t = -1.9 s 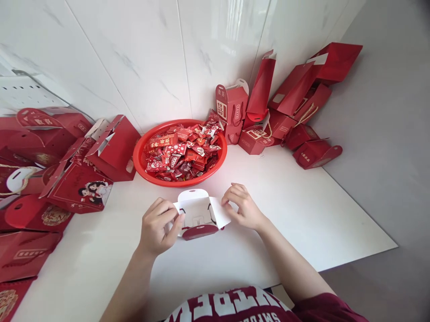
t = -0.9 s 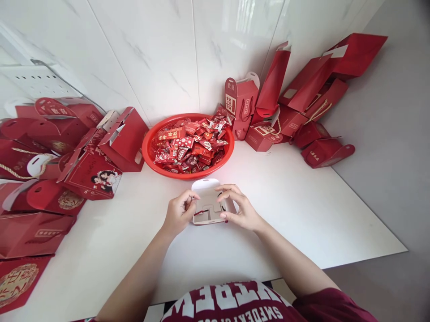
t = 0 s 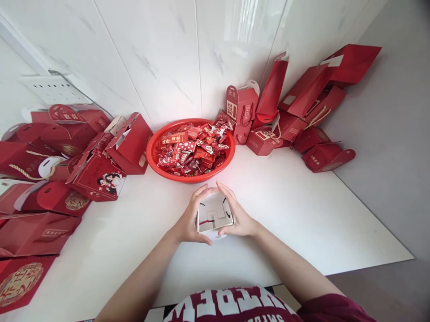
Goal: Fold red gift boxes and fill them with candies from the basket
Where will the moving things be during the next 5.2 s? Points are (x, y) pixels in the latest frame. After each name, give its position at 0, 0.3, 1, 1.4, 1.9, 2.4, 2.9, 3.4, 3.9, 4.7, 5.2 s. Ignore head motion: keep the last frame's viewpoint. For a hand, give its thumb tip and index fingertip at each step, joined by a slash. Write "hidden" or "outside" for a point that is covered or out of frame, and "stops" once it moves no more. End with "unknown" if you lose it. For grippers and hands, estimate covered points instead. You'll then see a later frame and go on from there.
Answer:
small red gift box with cord handles: (214, 213) (210, 206) (209, 206) (208, 209) (207, 210) (201, 205) (203, 207) (206, 207) (206, 207) (203, 209) (204, 210)
red candy packet with white emblem: hidden hidden hidden hidden hidden (185, 171) (193, 180) (200, 216) stops
left hand: (215, 246)/(210, 192) (211, 224)/(198, 183) (210, 227)/(201, 187) (210, 228)/(202, 194) (207, 228)/(199, 193) (203, 224)/(195, 191) (205, 227)/(198, 192) (206, 226)/(200, 192) (200, 231)/(195, 190) (176, 159)/(164, 156) (169, 163)/(166, 159)
right hand: (220, 235)/(218, 187) (213, 229)/(219, 181) (210, 222)/(220, 180) (211, 229)/(219, 183) (212, 160)/(209, 162) (180, 173)/(182, 175) (205, 179)/(205, 182) (220, 223)/(209, 196) (211, 226)/(209, 189) (211, 229)/(206, 194) (211, 230)/(206, 194)

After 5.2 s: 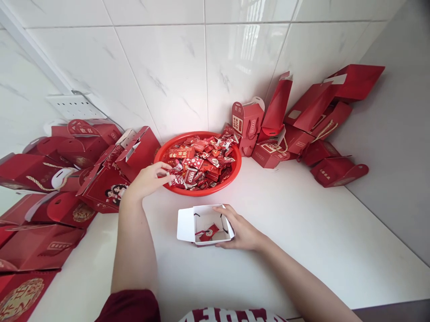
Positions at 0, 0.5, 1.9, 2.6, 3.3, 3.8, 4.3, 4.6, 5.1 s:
red and white patterned candy packet: (177, 180) (187, 176) (215, 226) (215, 226) (215, 226) (215, 226) (215, 226) hidden hidden
red candy packet with white print: hidden hidden (182, 164) (181, 166) (182, 162) (181, 167) (209, 227) stops
left hand: (177, 175)/(174, 171) (187, 178)/(184, 169) (188, 171)/(174, 153) (182, 157)/(185, 151) (182, 163)/(185, 150) (180, 171)/(177, 152) (203, 205)/(207, 197) (189, 227)/(184, 205) (192, 247)/(183, 207)
right hand: (219, 248)/(213, 209) (219, 248)/(213, 209) (220, 248)/(214, 209) (220, 248)/(214, 210) (220, 248)/(214, 209) (220, 249)/(214, 209) (219, 249)/(214, 209) (219, 246)/(220, 209) (220, 245)/(231, 198)

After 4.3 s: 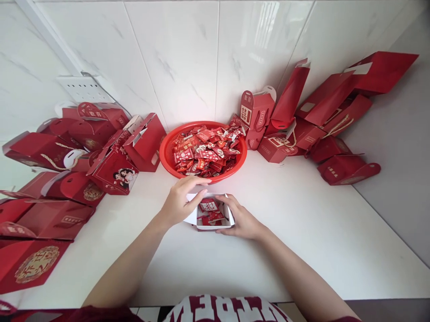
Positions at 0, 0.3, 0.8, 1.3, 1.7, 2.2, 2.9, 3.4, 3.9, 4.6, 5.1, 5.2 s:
small red gift box with cord handles: (213, 213) (212, 214) (212, 209) (211, 203) (216, 206) (215, 207) (218, 213) (201, 217) (156, 217) (124, 220) (30, 146) (57, 147)
left hand: (206, 191)/(210, 183) (191, 210)/(187, 190) (193, 228)/(186, 191) (203, 227)/(179, 192) (203, 213)/(203, 196) (201, 209)/(206, 198) (220, 241)/(211, 208) (213, 233)/(219, 210) (175, 220)/(172, 198) (121, 225)/(122, 207) (21, 142)/outside (52, 137)/(29, 128)
right hand: (219, 234)/(216, 197) (218, 231)/(221, 197) (220, 230)/(234, 186) (223, 224)/(249, 183) (219, 224)/(252, 189) (225, 243)/(223, 193) (229, 209)/(223, 195) (215, 224)/(209, 203) (199, 267)/(188, 237) (208, 240)/(198, 224) stops

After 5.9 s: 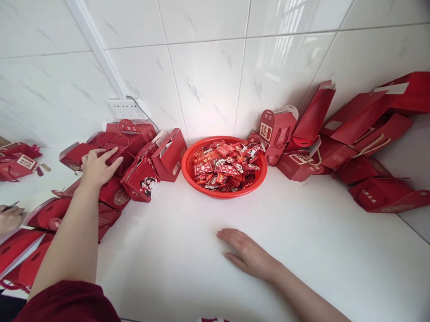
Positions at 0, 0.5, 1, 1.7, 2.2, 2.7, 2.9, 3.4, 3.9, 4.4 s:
small red gift box with rounded flaps: (382, 195) (382, 195) (382, 195) (382, 195) (395, 190) (370, 202) (275, 213) (255, 239) (244, 261) (237, 250)
left hand: (123, 159)/(115, 149) (124, 159)/(117, 150) (123, 154)/(115, 148) (239, 248)/(250, 228) (241, 246)/(250, 225) (241, 245)/(248, 226) (234, 227)/(239, 221) (233, 217)/(239, 226) (238, 248)/(247, 230) (227, 224)/(230, 225)
right hand: (228, 256)/(218, 237) (228, 256)/(218, 237) (228, 257)/(218, 238) (331, 197)/(342, 186) (360, 188)/(388, 184) (388, 213)/(394, 202) (322, 223)/(314, 208) (264, 224)/(253, 221) (253, 231)/(242, 226) (253, 259)/(245, 244)

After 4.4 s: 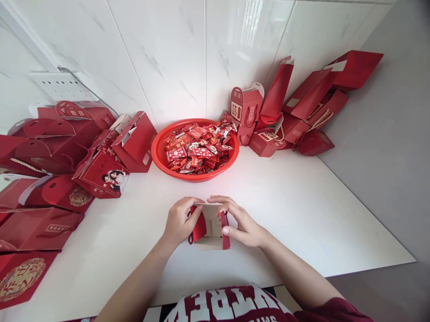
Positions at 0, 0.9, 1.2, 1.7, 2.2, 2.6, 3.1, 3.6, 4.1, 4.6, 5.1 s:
small red gift box with rounded flaps: (210, 226) (208, 220) (204, 211) (208, 213) (212, 215) (209, 212) (202, 203) (201, 204) (200, 203) stops
dark red printed candy packet: hidden hidden hidden hidden hidden hidden hidden hidden (217, 150) (224, 143) (231, 145)
left hand: (201, 206)/(205, 206) (203, 214)/(209, 216) (185, 203)/(188, 209) (202, 230)/(205, 194) (203, 227)/(202, 200) (214, 236)/(201, 188) (207, 217)/(194, 183) (204, 219)/(197, 187) stops
right hand: (224, 231)/(217, 220) (224, 212)/(217, 220) (227, 209)/(217, 215) (225, 210)/(213, 210) (223, 224)/(220, 219) (209, 227)/(213, 192) (209, 214)/(216, 182) (223, 150)/(222, 147) (215, 157)/(212, 151) (223, 145)/(218, 135) (231, 142)/(224, 135)

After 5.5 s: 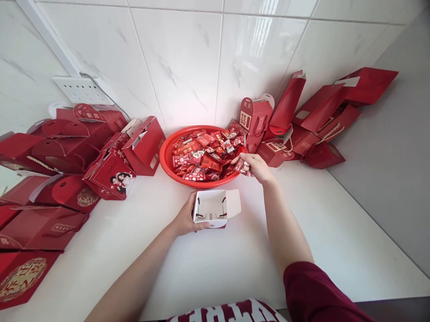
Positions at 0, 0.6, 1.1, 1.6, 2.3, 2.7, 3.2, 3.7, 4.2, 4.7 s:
dark red printed candy packet: (243, 166) (226, 249) (232, 259) (240, 270) (204, 211) stops
small white and red candy packet: hidden hidden hidden hidden hidden (219, 155) (220, 153) (225, 155) (209, 190) (214, 221)
right hand: (240, 154)/(232, 161) (229, 182)/(225, 189) (244, 292)/(230, 291) (238, 259)/(229, 252) (220, 148)/(215, 146) (220, 159)/(215, 148) (219, 156)/(214, 150) (223, 156)/(219, 154) (214, 185)/(209, 189) (228, 155)/(229, 161)

